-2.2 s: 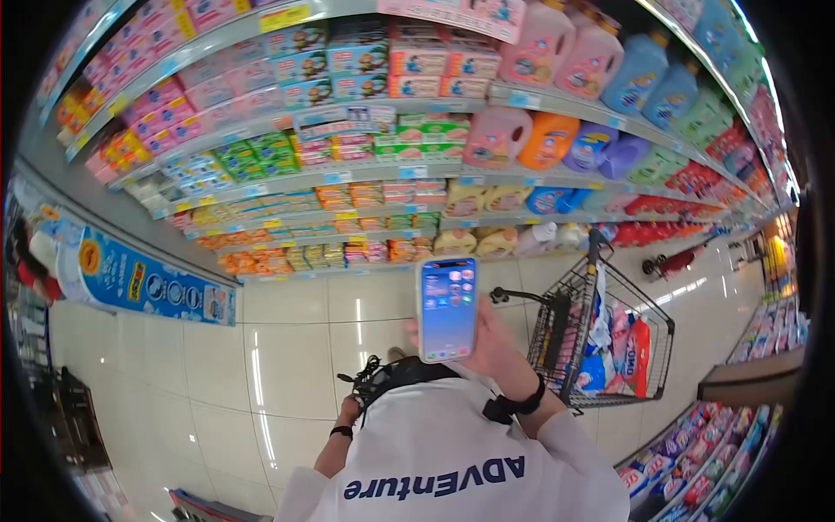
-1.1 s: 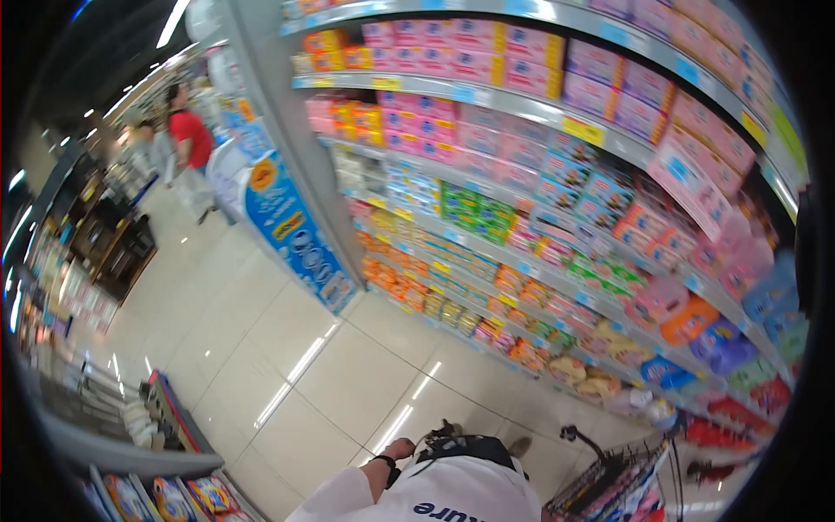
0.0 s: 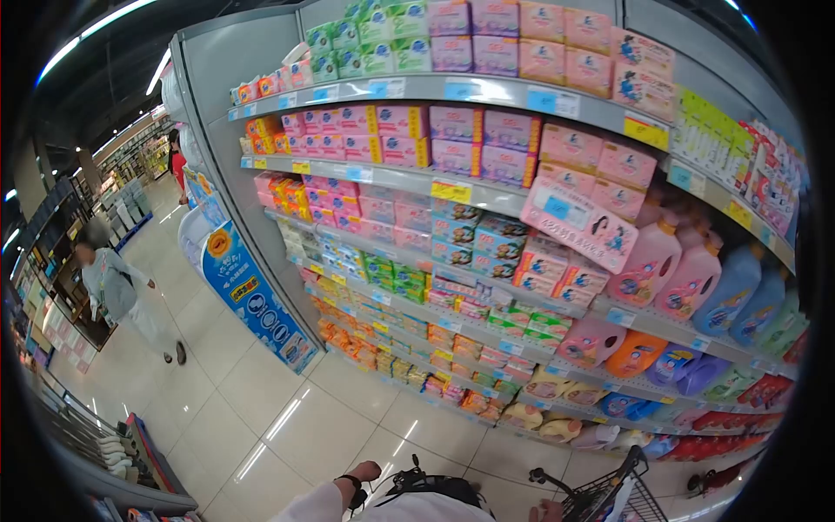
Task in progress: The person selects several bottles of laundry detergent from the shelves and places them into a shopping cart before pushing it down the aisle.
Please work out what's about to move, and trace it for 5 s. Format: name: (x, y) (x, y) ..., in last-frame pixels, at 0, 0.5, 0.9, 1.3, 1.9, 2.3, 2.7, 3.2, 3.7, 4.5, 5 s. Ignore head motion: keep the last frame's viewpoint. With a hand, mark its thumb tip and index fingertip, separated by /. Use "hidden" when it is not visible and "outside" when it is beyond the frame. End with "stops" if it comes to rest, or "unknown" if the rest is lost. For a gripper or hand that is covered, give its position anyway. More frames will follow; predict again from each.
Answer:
black wire shopping cart: (611, 496) outside outside outside outside outside outside outside stops
pink detergent bottle: (646, 265) (646, 265) (646, 265) (646, 265) (646, 265) (646, 265) (646, 265) (646, 265) (643, 261) outside outside
left hand: (381, 472)/(380, 472) (414, 452)/(411, 451) (417, 416)/(418, 415) (457, 391)/(459, 390) (559, 418)/(560, 418) (602, 444)/(604, 442) (514, 419)/(512, 416) (437, 416)/(435, 420) (434, 408)/(433, 413) (491, 400)/(490, 401) (508, 422)/(507, 423)
right hand: (520, 515)/(536, 501) (584, 506)/(611, 499) outside outside outside outside outside (669, 316)/(694, 290) (646, 262)/(667, 249) unknown

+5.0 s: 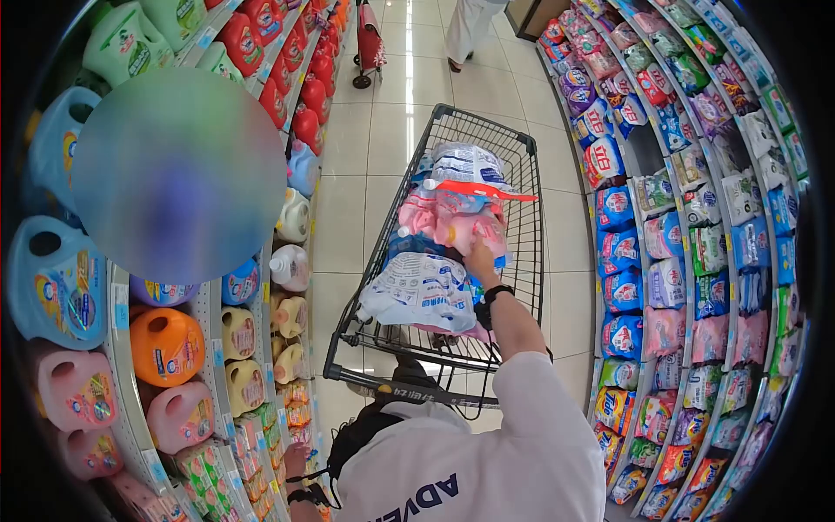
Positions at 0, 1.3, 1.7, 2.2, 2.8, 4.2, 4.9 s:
pink detergent bottle: (470, 231) (484, 222) stops
light blue detergent bottle: (59, 283) (59, 283) (59, 283) (59, 283) (55, 284) (462, 171) (438, 242)
left hand: (303, 447)/(303, 443) (304, 470)/(305, 465) (331, 481)/(332, 478) (328, 466)/(330, 463) (351, 476)/(348, 470) (302, 430)/(302, 427) (317, 429)/(314, 424)
right hand: (468, 251)/(477, 224) (215, 427)/(209, 402) (183, 394)/(176, 371) (35, 261)/(37, 212) (41, 237)/(41, 229) (475, 178)/(482, 167) (437, 280)/(439, 259)

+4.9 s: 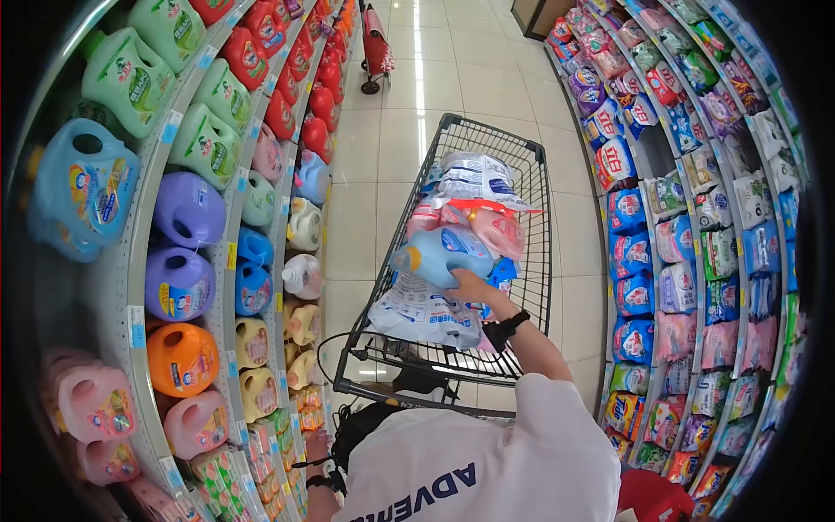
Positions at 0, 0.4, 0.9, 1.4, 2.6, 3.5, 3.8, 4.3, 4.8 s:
black wire shopping cart: (459, 254) (459, 254) (453, 330) (439, 407) (471, 286) (501, 235) (488, 208) (457, 162) (437, 119)
left hand: (328, 436)/(326, 430) (303, 402)/(301, 398) (336, 366)/(337, 346) (311, 389)/(316, 383) (393, 378)/(387, 373) (416, 346)/(410, 338) (415, 324)/(408, 316) (399, 265)/(396, 259) (388, 203)/(384, 199)
right hand: (445, 295)/(447, 273) (462, 369)/(467, 332) outside (421, 464)/(417, 459) (513, 385)/(517, 387) (535, 337)/(538, 334) (529, 313)/(534, 309) (521, 258)/(527, 257) (507, 202)/(510, 200)

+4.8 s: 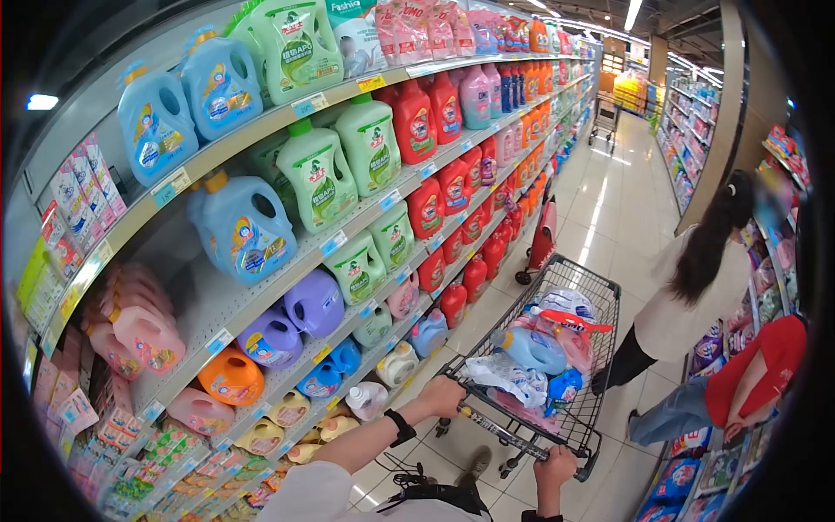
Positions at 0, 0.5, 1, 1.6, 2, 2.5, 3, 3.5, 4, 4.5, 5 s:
black wire shopping cart: (538, 359) (553, 331) (551, 316) (552, 301) stops
light green detergent bottle: (317, 177) (317, 177) (317, 177) (317, 177) (315, 177) (334, 171) (434, 200) (586, 268) (577, 334) (571, 346) (571, 346)
left hand: (454, 408)/(453, 403) (470, 371)/(469, 366) (485, 353)/(486, 345) (347, 402)/(348, 401) (360, 450)/(360, 455) (363, 435)/(367, 438) (371, 428)/(373, 433) (387, 406)/(392, 409) (392, 399)/(394, 404) (381, 379)/(382, 381) (448, 325)/(447, 316)
right hand: (547, 455)/(550, 454) (555, 426)/(564, 420) (541, 403)/(547, 375) (320, 158)/(343, 141) (315, 165)/(321, 163) (327, 158)/(333, 153) (429, 192)/(437, 189) (582, 273)/(588, 268) (565, 349)/(574, 349) (575, 322)/(578, 324) (587, 377)/(592, 370)

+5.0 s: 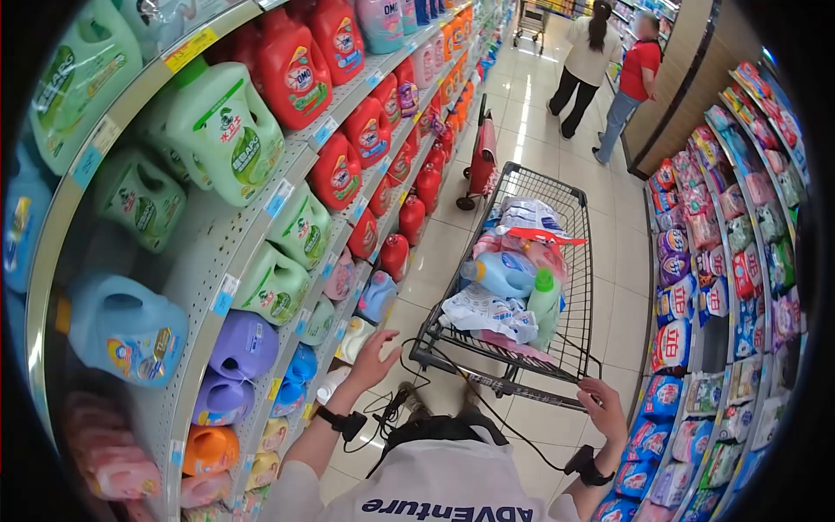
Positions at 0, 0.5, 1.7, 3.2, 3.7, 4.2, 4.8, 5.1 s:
black wire shopping cart: (519, 281) (525, 299) (533, 281) (521, 295) stops
left hand: (401, 349)/(397, 333) (398, 372)/(398, 371) (466, 355)/(456, 354) (455, 338)/(452, 336) stops
right hand: (579, 397)/(582, 382) (551, 378)/(551, 366) (559, 403)/(566, 400) (586, 377)/(589, 379) stops

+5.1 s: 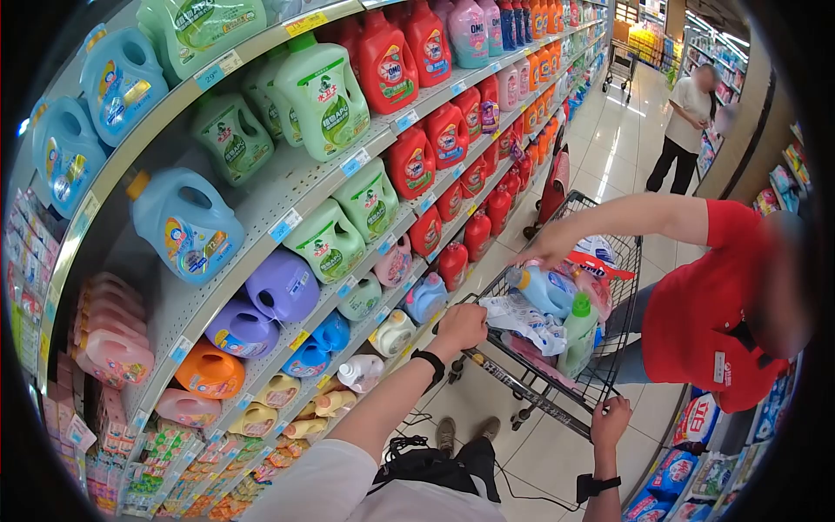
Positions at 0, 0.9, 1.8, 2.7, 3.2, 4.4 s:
left hand: (481, 325)/(479, 324) (482, 324)/(481, 321) (481, 317)/(480, 310) (479, 324)/(479, 320) (482, 318)/(479, 314) (476, 356)/(470, 353)
right hand: (603, 406)/(605, 408) (602, 405)/(604, 408) (603, 408)/(606, 406) (603, 405)/(606, 403) (595, 405)/(599, 403) (553, 442)/(566, 440)

